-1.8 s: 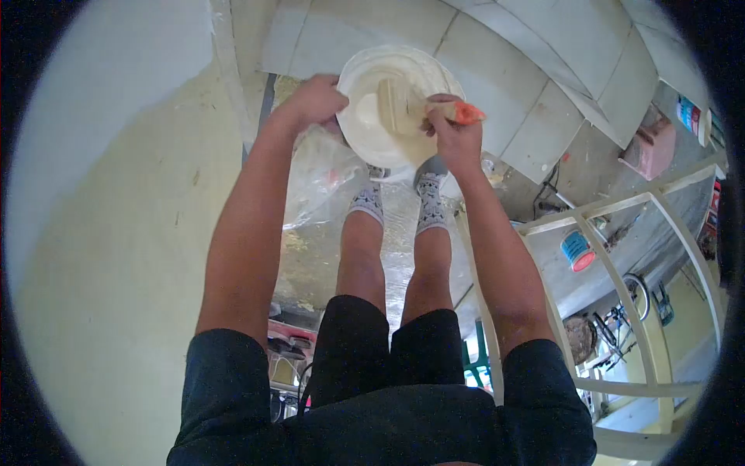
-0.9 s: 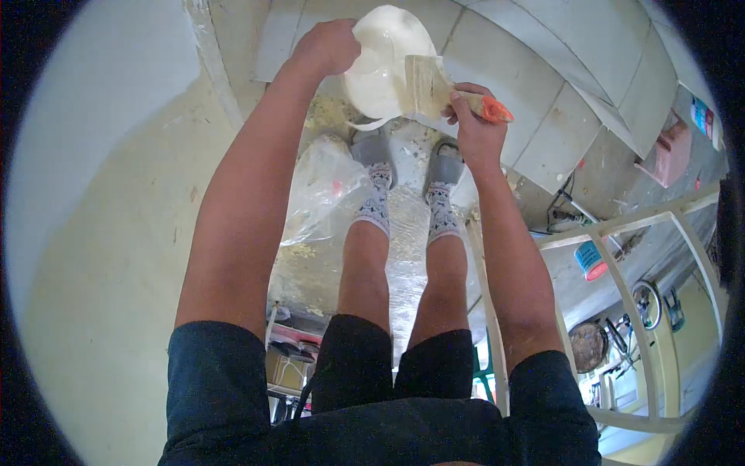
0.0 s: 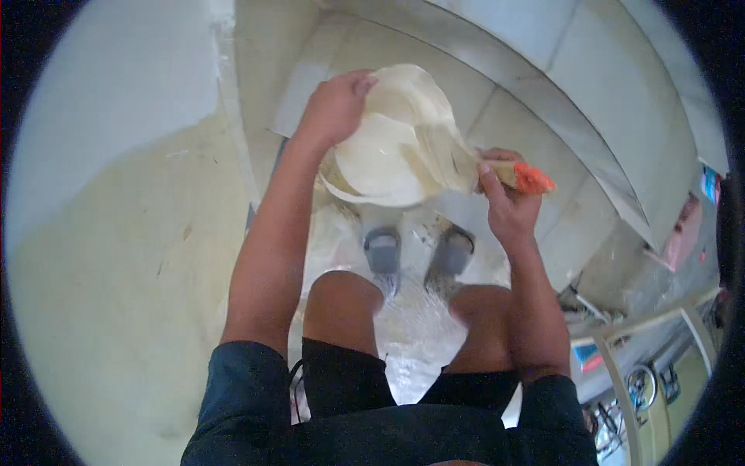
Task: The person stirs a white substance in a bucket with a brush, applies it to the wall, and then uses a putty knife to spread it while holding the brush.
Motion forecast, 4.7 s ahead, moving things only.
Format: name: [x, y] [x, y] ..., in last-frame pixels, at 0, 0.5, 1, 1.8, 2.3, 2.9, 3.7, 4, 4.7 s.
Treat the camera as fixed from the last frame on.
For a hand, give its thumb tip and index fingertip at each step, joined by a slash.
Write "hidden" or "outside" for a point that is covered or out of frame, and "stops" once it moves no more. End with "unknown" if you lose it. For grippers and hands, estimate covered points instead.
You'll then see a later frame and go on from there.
white plastic paint bucket: [393, 137] [387, 135] [393, 149] [389, 155] [384, 159] [381, 162] [385, 164] [381, 149] [360, 157]
wide paintbrush with orange handle tip: [475, 169] [434, 157] [429, 161] [421, 165] [419, 120] [382, 126] [392, 130] [397, 123] [382, 192]
left hand: [370, 80]/[367, 76] [374, 71]/[373, 71] [390, 87]/[387, 89] [385, 99]/[383, 96] [381, 96]/[378, 94] [380, 95]/[377, 90] [385, 95]/[367, 102] [371, 90]/[361, 88] [324, 102]/[328, 101]
right hand: [482, 165]/[486, 157] [434, 165]/[438, 148] [425, 173]/[418, 150] [418, 185]/[412, 159] [409, 141]/[409, 114] [371, 145]/[391, 138] [379, 146]/[384, 133] [383, 145]/[395, 128] [375, 187]/[375, 147]

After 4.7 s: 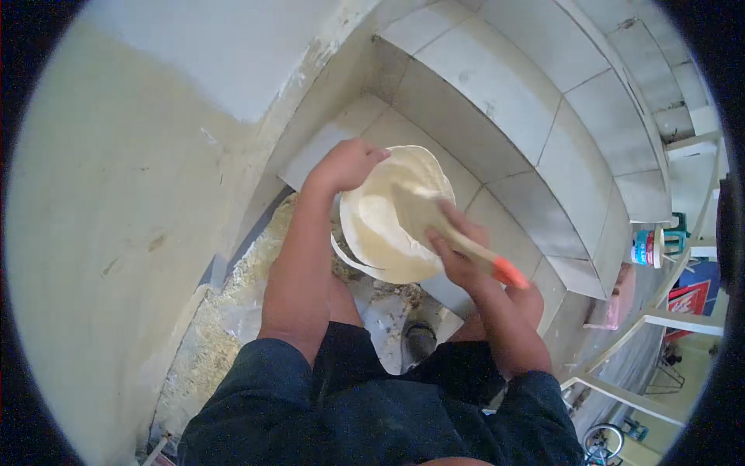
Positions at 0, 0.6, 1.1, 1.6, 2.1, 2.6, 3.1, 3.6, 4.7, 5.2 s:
white plastic paint bucket: [396, 214] [402, 215] [403, 216] [403, 218] [386, 218] [353, 209] [356, 206] [361, 209] [342, 249] [351, 257]
wide paintbrush with orange handle tip: [445, 231] [456, 248] [451, 255] [466, 249] [440, 259] [415, 237] [409, 226] [444, 217] [388, 118] [381, 110]
left hand: [386, 155]/[377, 159] [394, 162]/[377, 169] [395, 160]/[383, 170] [395, 162]/[379, 175] [367, 161]/[356, 168] [330, 156]/[327, 167] [335, 152]/[327, 163] [341, 155]/[332, 168] [326, 201]/[317, 209] [334, 206]/[325, 215]
right hand: [436, 228]/[450, 191] [438, 246]/[448, 214] [432, 253]/[441, 225] [443, 247]/[450, 222] [417, 258]/[419, 249] [401, 238]/[405, 218] [394, 230]/[399, 212] [427, 223]/[441, 198] [378, 116]/[389, 105] [371, 99]/[383, 89]

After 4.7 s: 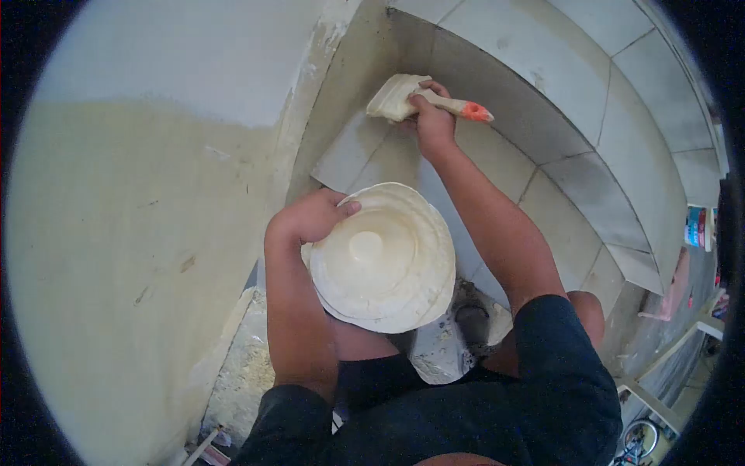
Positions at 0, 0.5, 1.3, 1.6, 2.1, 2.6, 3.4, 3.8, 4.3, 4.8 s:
white plastic paint bucket: [382, 257] [390, 268] [393, 263] [383, 268] [388, 269] [398, 268] [409, 265] [419, 264] stops
wide paintbrush with orange handle tip: [421, 100] [413, 92] [416, 89] [416, 81] [407, 87] [409, 67] [407, 64] [421, 86] [424, 64] [421, 47]
left hand: [358, 206]/[352, 214] [366, 213]/[359, 221] [370, 210]/[361, 221] [359, 219]/[351, 227] [366, 221]/[355, 227] [377, 221]/[366, 227] [391, 217]/[376, 221] [404, 216]/[385, 220] stops
right hand: [409, 99]/[421, 85] [399, 81]/[412, 68] [402, 84]/[413, 74] [404, 77]/[416, 67] [395, 83]/[406, 72] [393, 63]/[405, 51] [390, 62]/[403, 53] [408, 83]/[419, 72] [411, 61]/[424, 49] [408, 40]/[423, 29]

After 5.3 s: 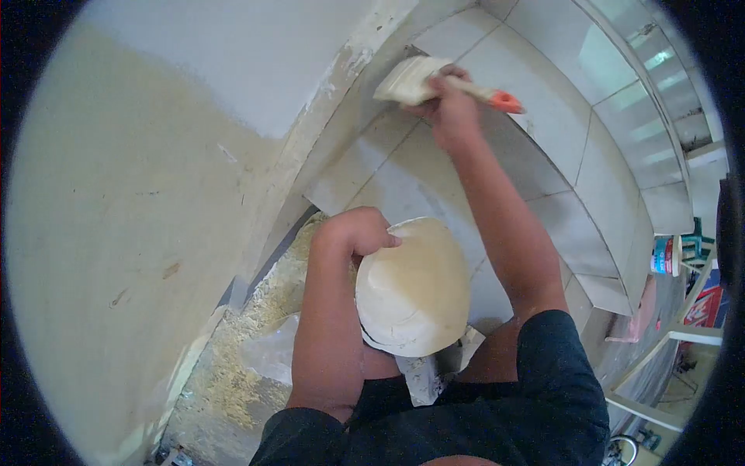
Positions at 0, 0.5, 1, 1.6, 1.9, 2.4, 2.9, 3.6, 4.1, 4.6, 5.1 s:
white plastic paint bucket: [413, 287] [414, 286] [420, 280] [432, 276] [432, 276] [435, 275] [432, 278] [428, 279] [425, 273] [405, 287] [412, 288]
wide paintbrush with orange handle tip: [440, 85] [436, 81] [502, 78] [445, 46] [448, 52] [467, 44] [440, 50] [489, 75] [500, 145] [406, 109] [446, 92]
left hand: [398, 244]/[383, 247] [399, 246]/[382, 247] [400, 241]/[386, 242] [413, 235]/[401, 237] [415, 234]/[400, 237] [417, 233]/[402, 235] [417, 236]/[403, 237] [411, 238]/[398, 238] [400, 236]/[393, 232] [378, 250]/[371, 247] [389, 250]/[383, 244]
right hand: [430, 76]/[442, 66] [425, 74]/[437, 64] [502, 57]/[504, 48] [445, 40]/[450, 30] [428, 46]/[437, 32] [452, 26]/[458, 19] [420, 47]/[435, 38] [486, 67]/[492, 54] [500, 142]/[503, 123] [393, 106]/[402, 93] [438, 85]/[443, 74]

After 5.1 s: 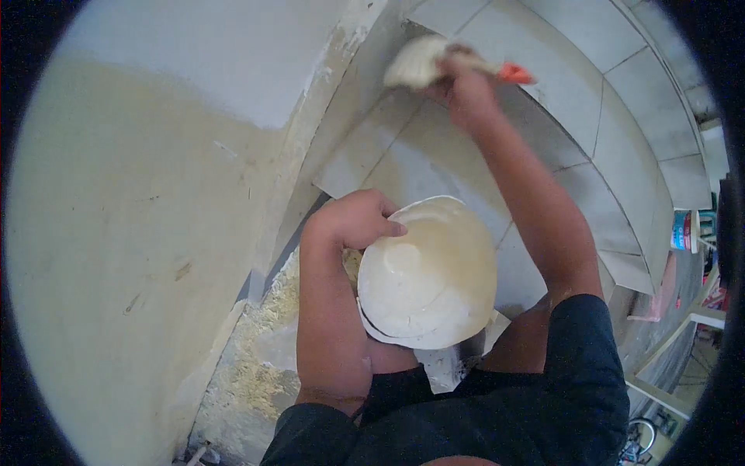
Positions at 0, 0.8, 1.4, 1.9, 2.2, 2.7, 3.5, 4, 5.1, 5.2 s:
white plastic paint bucket: [427, 273] [428, 253] [425, 243] [423, 236] [423, 248] [431, 220] [455, 219] [454, 218] [427, 209] [429, 209]
wide paintbrush with orange handle tip: [448, 64] [492, 71] [487, 182] [522, 119] [504, 106] [520, 151] [472, 184] [449, 190] [530, 179] [495, 201]
left hand: [401, 234]/[395, 228] [397, 216]/[391, 212] [390, 203]/[385, 201] [390, 203]/[384, 201] [392, 211]/[393, 206] [395, 184]/[390, 186] [452, 170]/[428, 174] [452, 166]/[429, 183] [394, 169]/[387, 177] [390, 173]/[385, 178]
right hand: [438, 57]/[444, 46] [492, 67]/[494, 48] [493, 198]/[482, 171] [519, 135]/[522, 106] [507, 99]/[510, 78] [541, 134]/[517, 122] [463, 205]/[461, 181] [446, 210]/[445, 189] [499, 204]/[504, 173] [478, 219]/[484, 181]

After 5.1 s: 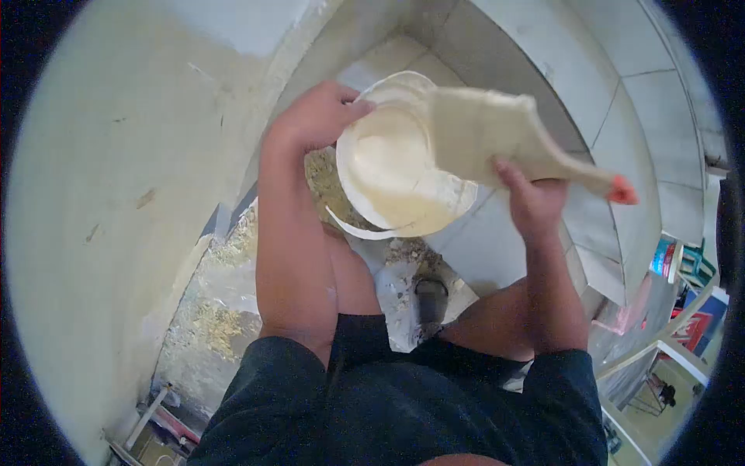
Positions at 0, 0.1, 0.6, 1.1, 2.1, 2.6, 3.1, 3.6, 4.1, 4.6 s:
white plastic paint bucket: [404, 156] [405, 156] [391, 163] [371, 169] [348, 202] [347, 235] [351, 258] [362, 259] [369, 260] [379, 265]
wide paintbrush with orange handle tip: [521, 146] [479, 162] [498, 151] [444, 190] [469, 95] [381, 59] [384, 46] [387, 57] [406, 53] [405, 53]
left hand: [374, 107]/[367, 116] [369, 111]/[365, 117] [344, 126]/[345, 122] [321, 137]/[324, 131] [289, 174]/[293, 161] [298, 209]/[301, 193] [313, 224]/[327, 210] [328, 225]/[338, 212] [336, 220]/[346, 211] [349, 227]/[359, 211]
right hand: [483, 164]/[494, 133] [457, 176]/[471, 139] [492, 162]/[509, 98] [429, 198]/[440, 161] [461, 95]/[480, 82] [369, 54]/[385, 47] [369, 45]/[387, 37] [370, 56]/[387, 47] [392, 49]/[409, 43] [393, 47]/[411, 40]

